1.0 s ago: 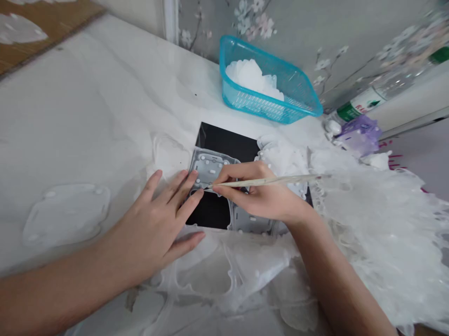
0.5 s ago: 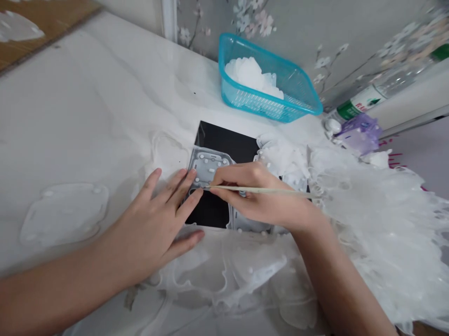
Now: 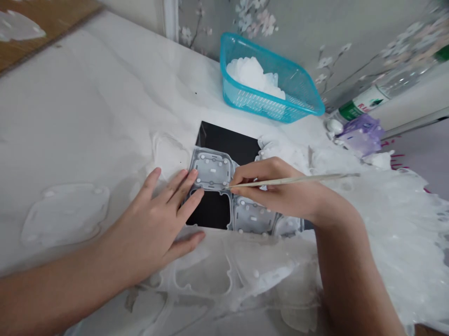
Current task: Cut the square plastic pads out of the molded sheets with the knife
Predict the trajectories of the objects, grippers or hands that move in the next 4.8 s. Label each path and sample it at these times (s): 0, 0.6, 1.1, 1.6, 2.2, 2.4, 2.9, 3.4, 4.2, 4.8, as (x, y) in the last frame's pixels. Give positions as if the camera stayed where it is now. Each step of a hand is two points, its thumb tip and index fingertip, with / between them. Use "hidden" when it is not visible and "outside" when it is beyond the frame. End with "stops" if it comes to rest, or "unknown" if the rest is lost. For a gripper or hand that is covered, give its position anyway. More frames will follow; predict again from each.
craft knife with long white handle: (291, 180) (281, 176) (286, 173) (281, 172) (263, 201) (236, 206) (227, 218) (233, 223) (230, 223) (231, 216)
translucent molded sheet of pads: (235, 252) (235, 252) (236, 255) (236, 254) (235, 256) (232, 261) (222, 271) (218, 271) stops
square translucent plastic pad: (213, 171) (213, 171) (213, 171) (213, 171) (213, 171) (203, 168) (197, 173) (198, 178) (201, 178) (202, 180)
left hand: (203, 230)/(201, 192) (202, 229)/(210, 191) (201, 228)/(208, 192) (201, 228)/(207, 193) (196, 225)/(204, 221) (198, 231)/(198, 242) (193, 192)/(196, 201) (198, 196)/(197, 205) (198, 195)/(193, 208) (196, 202)/(184, 213)
right hand: (238, 190)/(242, 200) (228, 189)/(229, 198) (230, 190)/(231, 197) (233, 188)/(236, 196) (228, 170)/(213, 158) (209, 186)/(202, 186) (205, 198)/(197, 195) (201, 199)/(195, 190) (207, 195)/(201, 195) (211, 190)/(204, 191)

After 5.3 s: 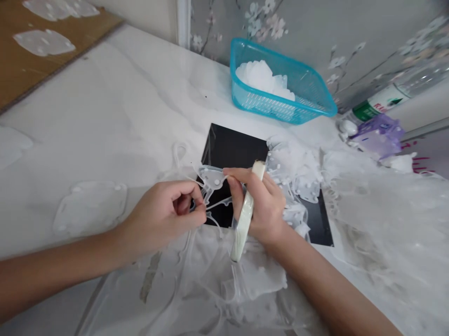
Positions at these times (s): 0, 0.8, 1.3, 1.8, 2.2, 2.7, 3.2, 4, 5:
craft knife with long white handle: (248, 209) (290, 191) (274, 205) (255, 222) (236, 239) (266, 213) (255, 208) (264, 216) (269, 208)
translucent molded sheet of pads: (228, 266) (234, 263) (233, 261) (232, 262) (228, 277) (231, 267) stops
square translucent plastic pad: (214, 177) (263, 157) (245, 172) (223, 189) (204, 205) (210, 209) (214, 207) (215, 212) (214, 200)
left hand: (199, 211)/(193, 216) (196, 211)/(186, 218) (196, 209)/(187, 217) (197, 203)/(182, 218) (208, 192)/(210, 188) (210, 199)/(211, 191) (213, 200)/(202, 205) (214, 206)/(200, 211) (210, 208)/(215, 195)
right hand: (232, 179)/(225, 177) (286, 144)/(276, 149) unknown

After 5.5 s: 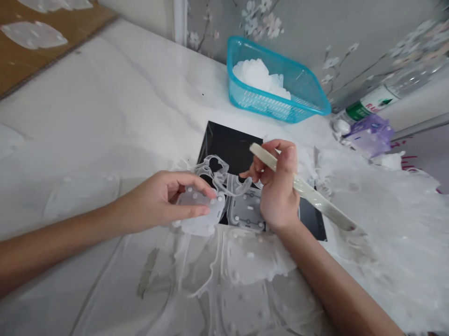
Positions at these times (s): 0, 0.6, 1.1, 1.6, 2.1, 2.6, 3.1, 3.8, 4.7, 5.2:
craft knife with long white handle: (300, 187) (309, 184) (303, 204) (254, 269) (229, 275) (307, 254) (281, 202) (277, 193) (282, 170) (366, 187)
translucent molded sheet of pads: (223, 262) (220, 262) (221, 262) (219, 266) (218, 267) (221, 263) (222, 265) (232, 248) (227, 199) (227, 199)
square translucent plastic pad: (202, 203) (191, 210) (191, 209) (188, 208) (187, 209) (189, 209) (245, 160) (269, 150) hidden hidden
right hand: (284, 149)/(262, 151) (241, 182)/(237, 186) (225, 196)/(222, 196) (214, 207)/(206, 204) (217, 202)/(208, 204) (245, 200)/(240, 187) (265, 163)/(280, 178) (263, 155)/(276, 169) (279, 158)/(296, 141) (408, 165)/(391, 173)

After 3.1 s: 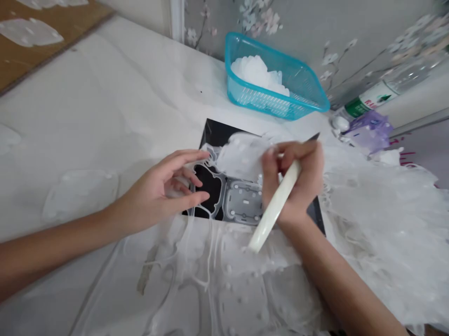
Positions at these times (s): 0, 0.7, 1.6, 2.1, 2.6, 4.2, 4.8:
craft knife with long white handle: (279, 198) (275, 189) (280, 167) (363, 182) (350, 186) (311, 171) (281, 187)
translucent molded sheet of pads: (221, 261) (231, 245) (225, 196) (225, 196) (225, 196) (225, 196) (231, 204)
square translucent plastic pad: (243, 157) (267, 146) hidden hidden hidden hidden hidden
square translucent plastic pad: hidden hidden (300, 286) (300, 286) (295, 209) hidden hidden
small pile of translucent plastic pads: (281, 141) (281, 141) (281, 141) (281, 141) (281, 141) (317, 43) hidden
left hand: (208, 194)/(208, 157) (169, 144)/(156, 116) unknown
right hand: (263, 159)/(277, 174) (261, 151)/(274, 166) (278, 155)/(294, 138) (404, 160)/(388, 168) (389, 159)/(377, 164) (330, 152)/(329, 150) (280, 165)/(290, 170)

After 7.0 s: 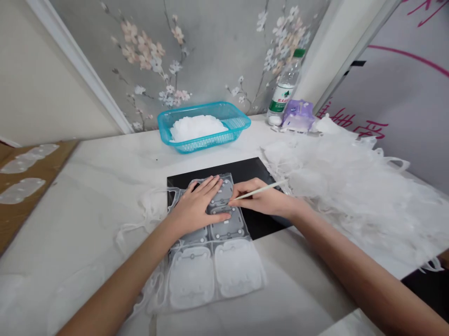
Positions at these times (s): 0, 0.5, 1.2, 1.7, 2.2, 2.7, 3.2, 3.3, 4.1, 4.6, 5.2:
craft knife with long white handle: (258, 190) (259, 192) (266, 187) (259, 189) (257, 177) stops
translucent molded sheet of pads: (212, 241) (212, 241) (213, 242) (213, 244) (213, 245) (219, 235) stops
right hand: (229, 204)/(236, 207) (226, 205)/(232, 207) (233, 204)/(240, 204) (262, 169)/(254, 168) (220, 202)/(219, 202) (230, 192)/(228, 191) (230, 197)/(227, 187) (229, 199)/(225, 188) (233, 192)/(232, 191) (236, 190)/(232, 190) (241, 185)/(237, 186)

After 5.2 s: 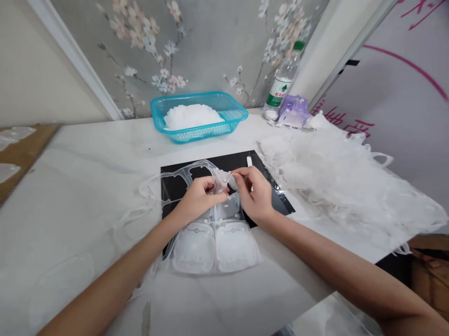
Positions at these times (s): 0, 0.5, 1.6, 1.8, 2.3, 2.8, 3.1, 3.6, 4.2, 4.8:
translucent molded sheet of pads: (214, 222) (214, 222) (218, 226) (219, 226) (219, 225) (221, 222) stops
square translucent plastic pad: (222, 179) (221, 180) (235, 178) (234, 183) (229, 183) (258, 165) (246, 173) (231, 179) (227, 188) (233, 184)
left hand: (226, 196)/(228, 192) (223, 184)/(224, 189) (224, 182)/(226, 186) (222, 180)/(221, 185) (223, 178)/(220, 189) (215, 178)/(212, 189) (214, 187)/(201, 197) (220, 185)/(205, 192) (231, 191)/(225, 183) (223, 180)/(221, 189)
right hand: (236, 175)/(232, 177) (231, 186)/(222, 179) (242, 171)/(240, 175) (233, 185)/(231, 179) (228, 185)/(225, 185) (271, 151)/(267, 159) (259, 160)/(258, 169) (232, 180)/(225, 171) (231, 183)/(227, 184) (236, 174)/(231, 177)

